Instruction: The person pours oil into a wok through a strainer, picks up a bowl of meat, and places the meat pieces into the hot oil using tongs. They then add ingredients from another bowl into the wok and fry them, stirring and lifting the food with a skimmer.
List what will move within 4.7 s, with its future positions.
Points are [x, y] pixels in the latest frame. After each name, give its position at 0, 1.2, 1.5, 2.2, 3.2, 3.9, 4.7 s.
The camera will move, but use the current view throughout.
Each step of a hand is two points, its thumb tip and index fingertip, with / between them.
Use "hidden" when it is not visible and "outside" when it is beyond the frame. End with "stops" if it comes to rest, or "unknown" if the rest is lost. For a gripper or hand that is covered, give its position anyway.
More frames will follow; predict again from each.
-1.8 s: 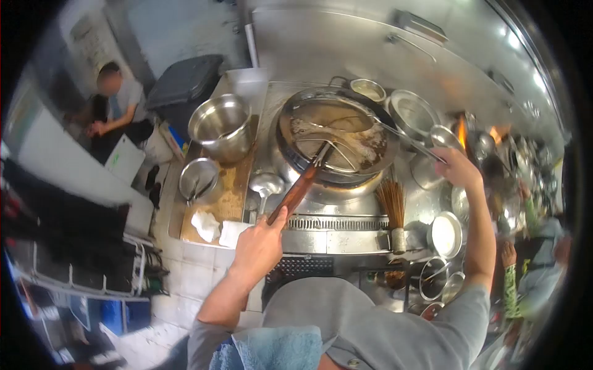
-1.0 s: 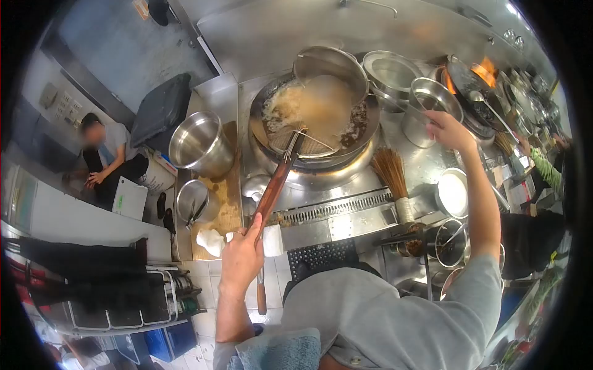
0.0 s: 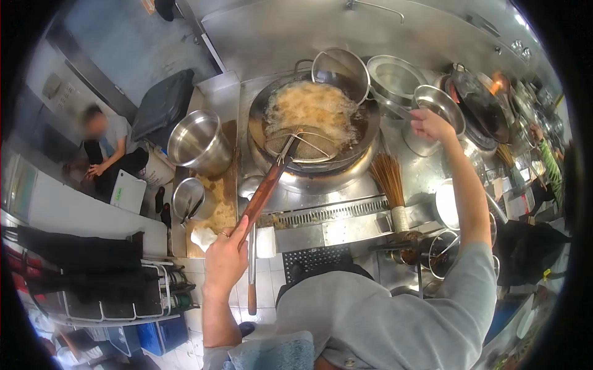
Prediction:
fine mesh skimmer with metal handle: [347, 78] [337, 95] [329, 90] [309, 106] [316, 101] [325, 99] [332, 87]
wire spider strainer with wooden handle: [283, 160] [284, 161] [277, 164] [267, 173] [281, 165] [286, 162] [286, 160]
left hand: [245, 244]/[246, 218] [256, 241]/[257, 216] [254, 243]/[253, 217] [258, 252]/[246, 225] [256, 250]/[257, 239] [253, 249]/[249, 230] [258, 249]/[250, 230]
right hand: [414, 122]/[408, 116] [433, 149]/[424, 133] [461, 161]/[450, 134] [420, 150]/[409, 132] [426, 146]/[415, 128] [410, 142]/[398, 124] [398, 134]/[391, 125]

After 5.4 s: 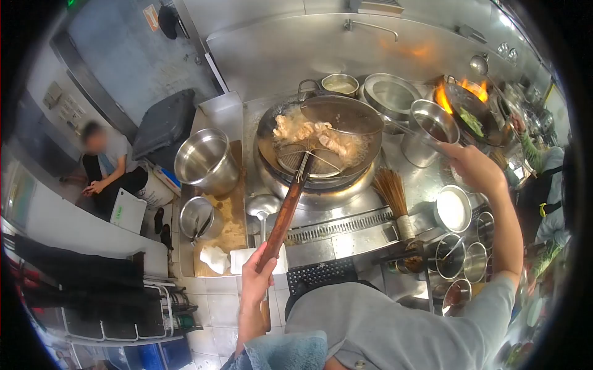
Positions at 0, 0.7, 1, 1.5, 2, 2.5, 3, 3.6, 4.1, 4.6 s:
fine mesh skimmer with metal handle: [350, 117] [317, 97] [309, 117] [328, 124] [324, 109] [332, 112] [334, 86] [334, 109] [325, 111] [317, 116]
wire spider strainer with wooden handle: [300, 178] [293, 182] [294, 183] [293, 183] [292, 183] [291, 183] [294, 182] [302, 177] [297, 177] [283, 187]
right hand: [455, 164]/[442, 145] [410, 140]/[398, 122] [402, 144]/[383, 128] [435, 153]/[412, 135] [396, 138]/[379, 122] [444, 141]/[428, 122] [419, 123]/[411, 109] [410, 147]/[400, 137] [443, 152]/[429, 134] [417, 151]/[405, 136]

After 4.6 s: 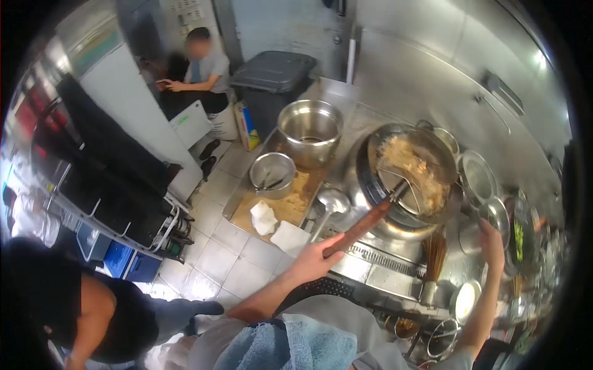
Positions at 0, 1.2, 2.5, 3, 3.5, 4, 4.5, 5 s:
fine mesh skimmer with metal handle: [435, 160] [438, 166] [463, 152] [459, 164] [449, 170] [461, 158] [453, 160] [452, 177]
left hand: [343, 255]/[343, 233] [330, 255]/[334, 258] [328, 246]/[336, 257] [329, 249]/[335, 245] [338, 262]/[339, 249] [336, 260]/[338, 250] [335, 258]/[336, 244] [329, 257]/[331, 245]
right hand: [485, 237]/[485, 220] [494, 238]/[490, 221] [485, 239]/[490, 226] [483, 240]/[487, 229] [465, 235]/[463, 231] [490, 245]/[493, 229] [479, 240]/[482, 224] [486, 248]/[487, 232]

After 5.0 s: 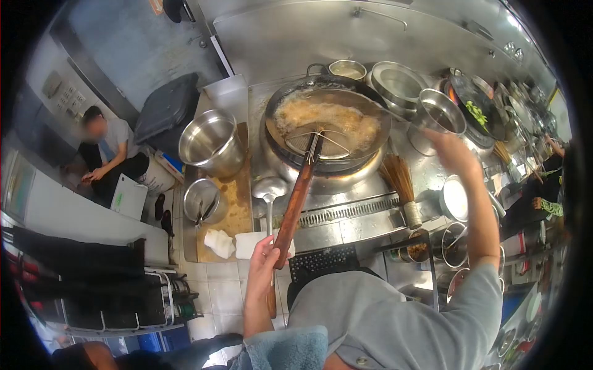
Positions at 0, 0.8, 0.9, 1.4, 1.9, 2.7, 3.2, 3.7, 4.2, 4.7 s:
fine mesh skimmer with metal handle: [347, 104] [353, 103] [352, 104] [351, 102] [345, 92] [344, 89] [328, 103] [354, 129] [354, 129] hidden
left hand: [277, 249]/[275, 236] [266, 256]/[268, 248] [269, 252]/[272, 245] [257, 249]/[264, 243] [262, 243]/[270, 237] [256, 238]/[269, 232] [247, 242]/[259, 238] [218, 233]/[236, 222] [377, 319]/[389, 309] [423, 359]/[423, 353]
right hand: [435, 146]/[427, 130] [448, 165]/[440, 144] [436, 159]/[429, 141] [441, 161]/[434, 142] [414, 134]/[399, 116] [428, 147]/[418, 126] [396, 165]/[385, 145] [398, 233]/[409, 215] [422, 344]/[419, 347] [421, 361]/[414, 358]

